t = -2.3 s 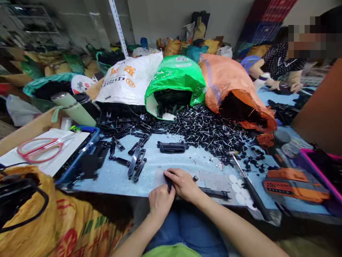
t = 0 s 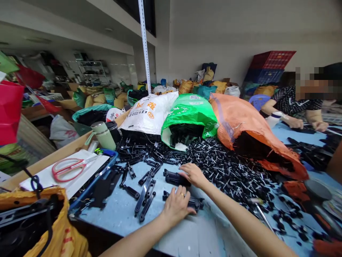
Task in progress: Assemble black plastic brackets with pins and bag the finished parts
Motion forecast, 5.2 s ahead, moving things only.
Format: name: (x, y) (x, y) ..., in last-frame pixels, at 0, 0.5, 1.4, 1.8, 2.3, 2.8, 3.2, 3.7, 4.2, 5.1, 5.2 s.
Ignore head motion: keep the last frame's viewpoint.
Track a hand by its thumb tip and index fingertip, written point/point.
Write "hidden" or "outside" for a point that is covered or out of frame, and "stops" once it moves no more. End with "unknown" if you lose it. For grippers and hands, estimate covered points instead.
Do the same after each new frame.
black folding bracket: (184, 201) (178, 189) stops
black bracket body: hidden hidden (205, 221) (215, 233) (223, 241) (210, 228) (202, 232) (201, 229) (194, 231) (209, 231) (209, 231)
short black link arm: hidden (158, 155) (182, 190) (201, 219) (200, 219) (199, 219) (192, 252) outside (198, 256) (199, 249) (199, 249)
long black bracket arm: hidden hidden hidden hidden hidden hidden hidden (248, 157) (218, 252) (239, 254) (239, 254)
left hand: (189, 211)/(181, 191) (152, 157)/(150, 152) (166, 213)/(174, 210) (196, 220)/(195, 205) (206, 229)/(207, 211) (194, 220)/(191, 205) (182, 226)/(173, 212) (192, 228)/(196, 219) outside/(206, 229) (203, 181)/(205, 182) (204, 182)/(205, 183)
right hand: (173, 172)/(172, 168) (165, 141)/(168, 139) (203, 230)/(200, 212) (206, 213)/(198, 198) (212, 238)/(209, 210) (199, 228)/(194, 206) (238, 154)/(242, 154) (240, 167)/(242, 164) outside/(223, 251) (231, 237)/(229, 230) (234, 206)/(229, 200)

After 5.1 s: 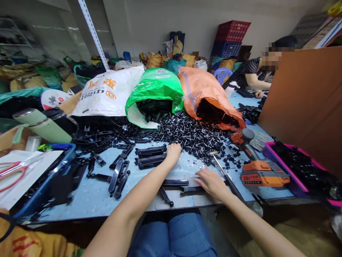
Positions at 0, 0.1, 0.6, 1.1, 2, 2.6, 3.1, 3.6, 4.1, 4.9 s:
long black bracket arm: (196, 190) (196, 190) (196, 190) (196, 190) (192, 188) (189, 190) (189, 190) (186, 195) (198, 191) (187, 190)
left hand: (170, 148)/(172, 148) (170, 149)/(172, 149) (144, 173)/(148, 175) (145, 183)/(150, 186) (180, 196)/(175, 182) (172, 200)/(175, 186) (179, 196)/(177, 181) (172, 184)/(175, 177) (173, 187)/(177, 181) (178, 199)/(176, 183)
right hand: (189, 181)/(189, 177) (191, 159)/(189, 156) (186, 151)/(186, 149) (180, 181)/(182, 180) (183, 193)/(181, 178) (188, 192)/(181, 180) (187, 194)/(179, 182) (175, 206)/(176, 192) (174, 202)/(171, 191) (185, 196)/(179, 185)

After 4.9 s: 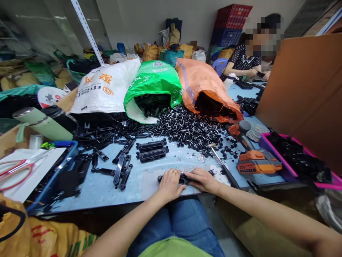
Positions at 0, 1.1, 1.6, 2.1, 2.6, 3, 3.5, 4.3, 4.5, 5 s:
black bracket body: (175, 178) (157, 167) (150, 155) stops
black bracket body: hidden hidden hidden (152, 140) (167, 173) (177, 175) (185, 172) (179, 166) (180, 166) (182, 168)
short black link arm: hidden hidden hidden (101, 125) (127, 144) (162, 169) (175, 166) (160, 159) (159, 160) (159, 164)
left hand: (178, 188)/(176, 174) (151, 170)/(152, 162) (114, 135)/(113, 131) (97, 127)/(94, 124) (136, 162)/(138, 155) (158, 174)/(159, 163) (167, 171)/(167, 158) (157, 157)/(161, 150) (157, 158)/(160, 153) (159, 161)/(162, 157)
right hand: (185, 186)/(179, 175) (145, 126)/(145, 122) (138, 114)/(139, 114) (153, 147)/(152, 140) (165, 183)/(161, 170) (168, 166)/(164, 157) (175, 169)/(171, 155) (165, 160)/(161, 150) (164, 161)/(159, 154) (166, 164)/(160, 159)

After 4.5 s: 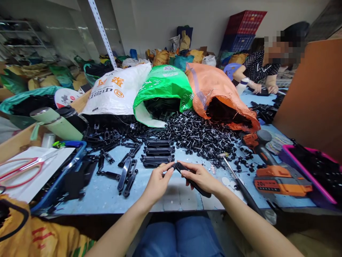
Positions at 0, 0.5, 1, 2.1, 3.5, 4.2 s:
black bracket body: (192, 179) (194, 182) (197, 181) (198, 179) (190, 182) (185, 186)
short black link arm: (169, 170) (168, 175) (175, 178) (173, 186) (173, 181) hidden
left hand: (167, 168)/(170, 162) (168, 171)/(171, 166) (171, 176)/(173, 171) (171, 184)/(173, 181) (172, 180)/(174, 175) (171, 183)/(172, 170)
right hand: (175, 173)/(169, 163) (176, 175)/(169, 168) (180, 178)/(173, 171) (181, 180)/(179, 178) (180, 189)/(176, 175) (178, 188)/(177, 171)

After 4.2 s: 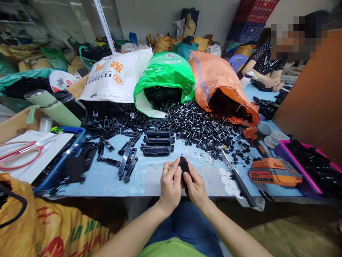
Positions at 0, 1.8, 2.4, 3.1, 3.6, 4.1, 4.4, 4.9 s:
black bracket body: (184, 172) (172, 168) (181, 179) (172, 175) (172, 172) (183, 170) stops
long black bracket arm: hidden hidden (194, 170) (193, 182) (190, 176) (206, 177) (206, 177) (200, 179)
left hand: (172, 168)/(173, 156) (165, 166)/(176, 161) (179, 172)/(177, 165) (186, 186)/(182, 170) (185, 181)/(182, 168) (183, 140)/(185, 141) (168, 147)/(168, 145) (164, 156)/(163, 157)
right hand: (178, 173)/(177, 158) (215, 108)/(217, 109) (190, 181)/(189, 185) (190, 184)/(193, 180) (189, 179)/(192, 174) (196, 145)/(197, 145) (196, 154)/(194, 151) (194, 173)/(187, 169)

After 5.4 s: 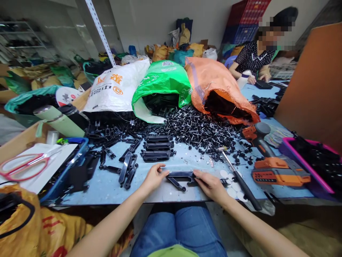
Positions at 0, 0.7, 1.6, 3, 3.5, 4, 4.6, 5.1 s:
black bracket body: (181, 174) (190, 220) (150, 159) (156, 165) stops
long black bracket arm: (203, 183) (209, 214) hidden hidden hidden hidden hidden hidden
black bracket body: hidden hidden hidden (191, 174) (195, 186) (187, 181) (183, 181) (178, 178)
short black link arm: hidden hidden hidden (166, 176) (178, 181) (179, 172) hidden hidden
left hand: (161, 170)/(159, 165) (167, 215)/(179, 218) (139, 148)/(137, 139) (164, 178)/(164, 172) (172, 182)/(170, 171) (168, 176)/(169, 164) (169, 182)/(178, 172) (168, 163)/(164, 150)
right hand: (192, 180)/(186, 173) (204, 214)/(192, 215) (153, 112)/(155, 112) (189, 179)/(182, 167) (183, 177)/(179, 166) (179, 180)/(175, 163) (212, 118)/(215, 115) (209, 142)/(202, 142)

